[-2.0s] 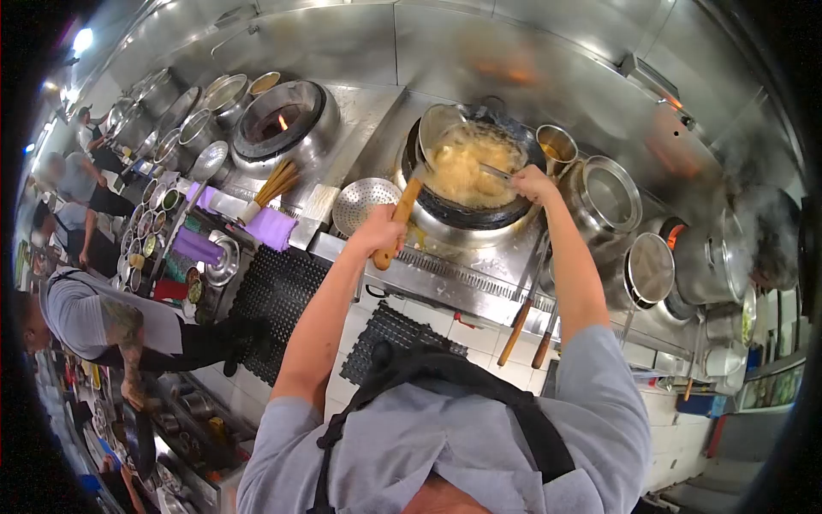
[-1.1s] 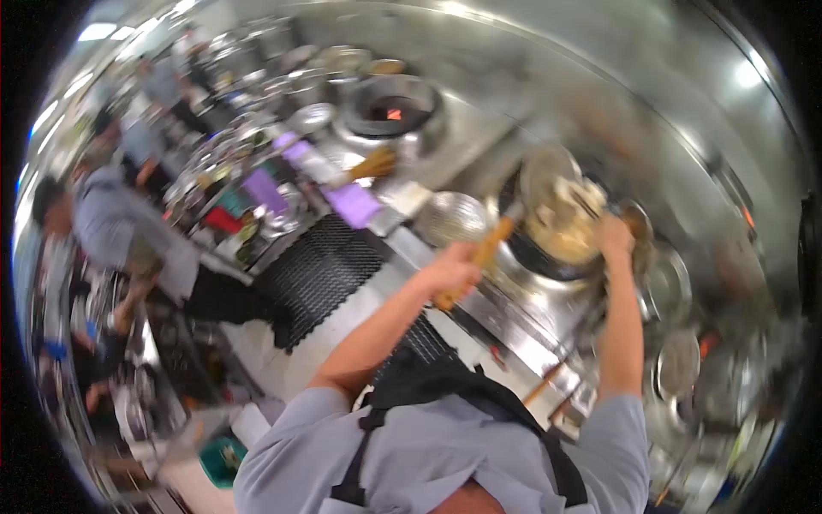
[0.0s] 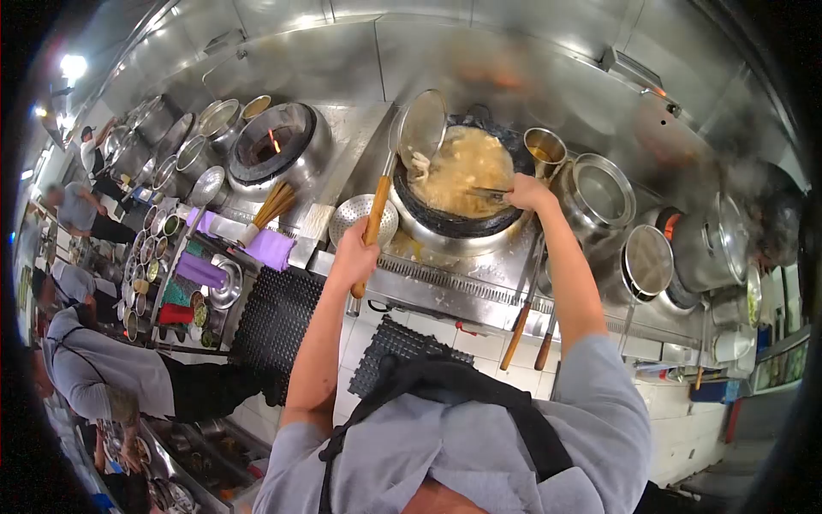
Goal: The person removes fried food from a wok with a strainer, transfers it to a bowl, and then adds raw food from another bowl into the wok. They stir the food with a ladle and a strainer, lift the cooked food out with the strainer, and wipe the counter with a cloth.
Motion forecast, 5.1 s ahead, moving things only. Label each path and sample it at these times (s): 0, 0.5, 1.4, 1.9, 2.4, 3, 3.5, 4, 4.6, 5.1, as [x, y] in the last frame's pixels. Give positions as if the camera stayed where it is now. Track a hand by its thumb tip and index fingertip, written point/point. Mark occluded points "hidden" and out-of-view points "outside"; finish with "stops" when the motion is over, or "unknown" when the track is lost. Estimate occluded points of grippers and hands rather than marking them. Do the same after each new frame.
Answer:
mesh strainer with wooden handle: [416, 136] [430, 142] [437, 133] [448, 150] [456, 161] [457, 148] [447, 157] [424, 145] [405, 138] [418, 162]
metal tongs: [491, 193] [495, 174] [512, 159] [490, 168] [520, 168] [520, 180] [512, 167] [486, 162] [494, 189] [483, 150]
left hand: [374, 246]/[375, 221] [400, 234]/[401, 228] [402, 244]/[402, 226] [423, 234]/[424, 230] [418, 242]/[423, 238] [414, 257]/[417, 238] [408, 259]/[414, 245] [374, 263]/[378, 238] [359, 236]/[360, 216] [383, 246]/[388, 238]
right hand: [509, 197]/[513, 192] [503, 178]/[509, 183] [523, 164]/[527, 165] [506, 175]/[508, 174] [537, 182]/[543, 179] [531, 186]/[538, 194] [527, 181]/[531, 177] [506, 171]/[510, 165] [507, 193]/[510, 188] [504, 163]/[506, 156]

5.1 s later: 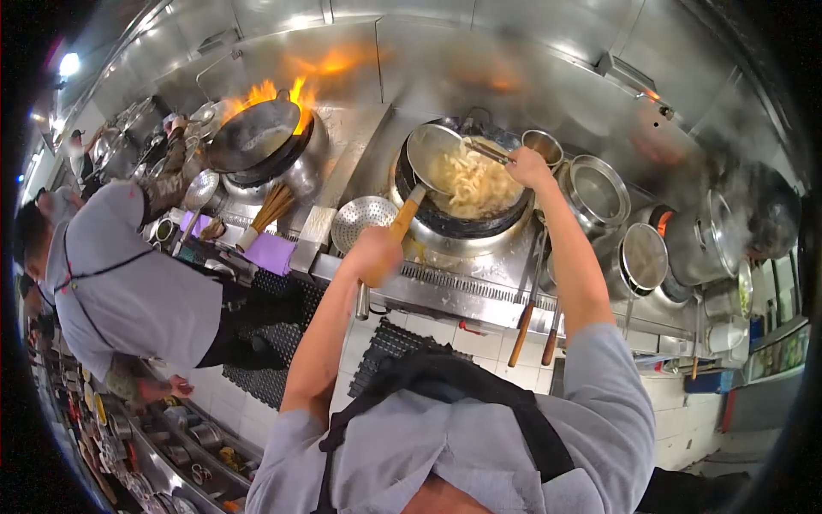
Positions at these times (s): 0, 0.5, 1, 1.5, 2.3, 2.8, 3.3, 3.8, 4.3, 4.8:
mesh strainer with wooden handle: [433, 164] [452, 159] [444, 135] [462, 135] [441, 122] [587, 177] [654, 270] [645, 262] stops
metal tongs: [489, 153] [501, 169] [487, 157] [475, 162] [591, 251] [579, 290] [579, 290] hidden hidden hidden
all-metal mesh strainer: [643, 261] [643, 261] [643, 261] [643, 261] [643, 261] [645, 261] [710, 244] [528, 160] [508, 137] [466, 149]
left hand: [398, 247]/[401, 240] [403, 265]/[410, 249] [390, 248]/[394, 222] [398, 252]/[395, 223] [373, 253]/[374, 225] [509, 273]/[512, 254] [604, 326]/[607, 321] [527, 342]/[530, 341] [443, 219]/[447, 227] [448, 216]/[451, 223]
right hand: [510, 166]/[512, 159] [521, 182]/[524, 176] [511, 165]/[514, 161] [493, 175]/[497, 171] [607, 269]/[606, 268] [623, 318]/[631, 316] [682, 324]/[690, 314] [575, 239]/[564, 226] [562, 203]/[556, 191] [523, 219]/[514, 199]

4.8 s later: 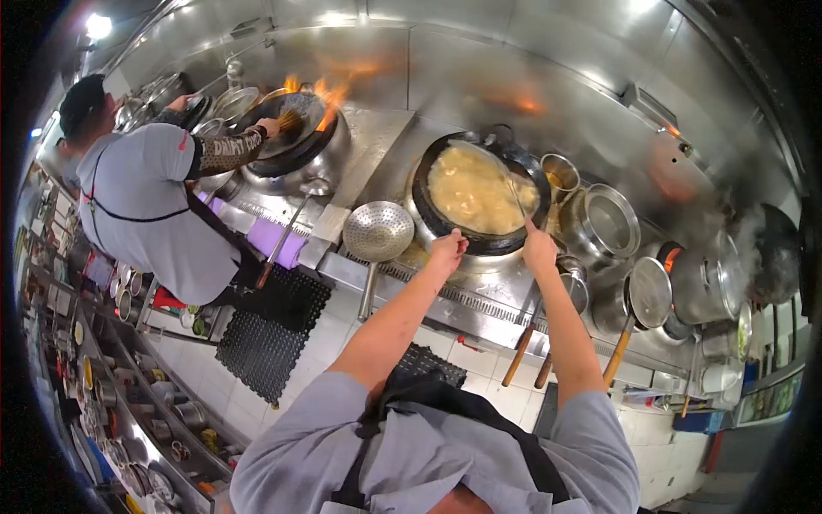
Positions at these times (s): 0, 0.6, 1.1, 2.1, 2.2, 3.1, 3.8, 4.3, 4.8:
all-metal mesh strainer: [485, 167] [482, 190] stops
steel bowl of raw seafood: hidden [162, 487] [162, 487] [162, 487] [162, 487] [180, 504] stops
left hand: [460, 230]/[463, 238] [308, 451]/[307, 451] [370, 494]/[371, 493] outside/[227, 512] [209, 512]/[209, 509] [195, 511]/[196, 511] outside/[224, 512] outside [260, 476]/[263, 475]
right hand: [533, 242]/[527, 221] [398, 362]/[399, 347] [365, 356]/[364, 354] [208, 436]/[211, 437] [180, 445]/[183, 445] [145, 463]/[148, 464] [219, 421]/[226, 420] [351, 448]/[355, 449] [416, 428]/[418, 432]

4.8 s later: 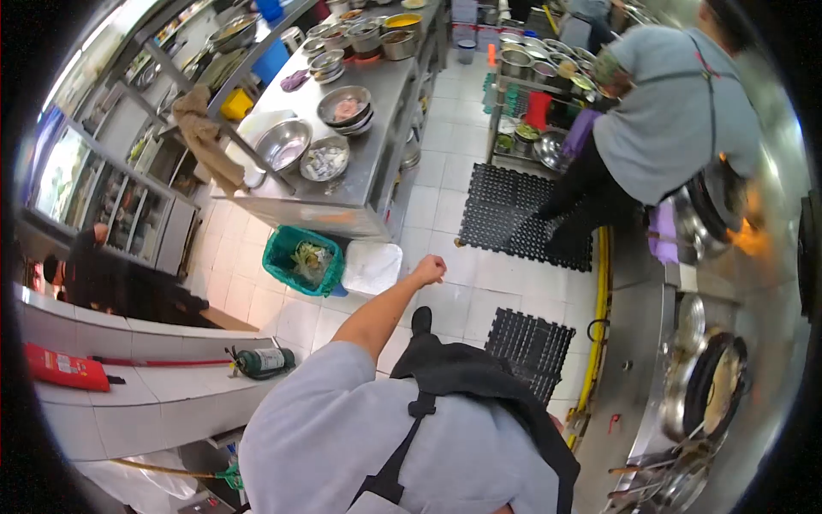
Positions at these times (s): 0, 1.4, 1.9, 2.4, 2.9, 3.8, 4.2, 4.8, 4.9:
all-metal mesh strainer: hidden [721, 390] [721, 390] [721, 390] [721, 390] [721, 390] [722, 386] [739, 401] [740, 401]
perforated steel skimmer: [691, 325] [691, 325] [713, 327] [717, 462] [710, 470] [725, 325] [693, 323] stops
steel ladle with dark wooden grip: hidden [688, 476] [651, 487] [683, 492] [687, 502] [646, 486] stops
left hand: [439, 268]/[441, 271] [626, 324]/[621, 329] [684, 347]/[685, 341] [705, 453]/[707, 451] [698, 464]/[701, 462] [699, 340]/[701, 335] [673, 326]/[670, 327] [554, 314]/[553, 312] [571, 308]/[568, 305]
right hand: [545, 415]/[541, 418] [688, 451]/[688, 449] [623, 488]/[627, 492] [645, 500]/[649, 502] [670, 499]/[670, 499] [618, 486]/[627, 495] [687, 433]/[701, 430] [705, 453]/[713, 447] [704, 450]/[711, 444]

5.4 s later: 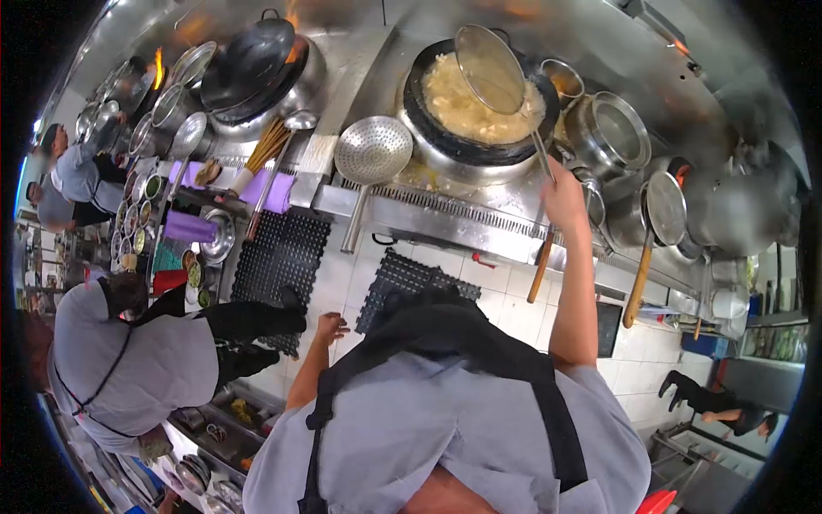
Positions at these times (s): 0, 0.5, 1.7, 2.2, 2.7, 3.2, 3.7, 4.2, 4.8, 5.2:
all-metal mesh strainer: [493, 75] [476, 80] [488, 99] stops
gray-brown wiping cloth: hidden hidden hidden hidden [709, 306] [709, 306] [714, 299] [701, 343] [658, 287] [547, 358]
left hand: [339, 317]/[341, 313] [348, 320]/[348, 312] [387, 306]/[388, 304] [527, 355]/[525, 352] [638, 360]/[637, 352] [706, 345]/[706, 337] [711, 316]/[714, 309] [700, 342]/[699, 339] [597, 374]/[593, 366] [493, 453]/[495, 453]
right hand: [551, 180]/[545, 161] [527, 179]/[519, 162] [526, 381]/[519, 363] [640, 416]/[640, 404] [661, 418]/[661, 413] [723, 338]/[724, 336] [749, 318]/[746, 319] [736, 301]/[734, 300] [655, 294]/[660, 287] [550, 346]/[546, 342]

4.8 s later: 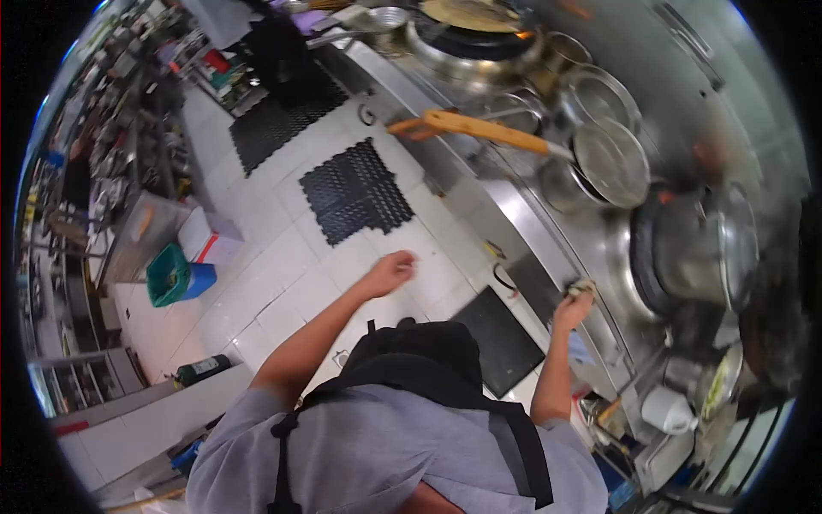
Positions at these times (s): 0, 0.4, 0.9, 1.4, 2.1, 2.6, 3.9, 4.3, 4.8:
all-metal mesh strainer: [473, 13] [473, 13] [473, 13] [473, 13] [473, 13] [473, 13] [473, 13] [475, 13] outside
gray-brown wiping cloth: [579, 289] [381, 225] [409, 93] [355, 42] [390, 77] [407, 93] [398, 79] stops
left hand: [412, 274]/[416, 263] [284, 324]/[285, 328] [250, 267]/[254, 267] [311, 39]/[319, 44] [247, 149]/[249, 149] [244, 295]/[247, 297] [252, 139]/[256, 141] [268, 151]/[271, 152] [269, 161]/[274, 164]
right hand: [571, 293]/[581, 286] [391, 210]/[391, 206] [389, 107]/[410, 91] [332, 62]/[347, 44] [371, 94]/[392, 75] [391, 112]/[412, 91] [380, 59]/[388, 61] [449, 40]/[465, 33] [456, 21]/[462, 10]

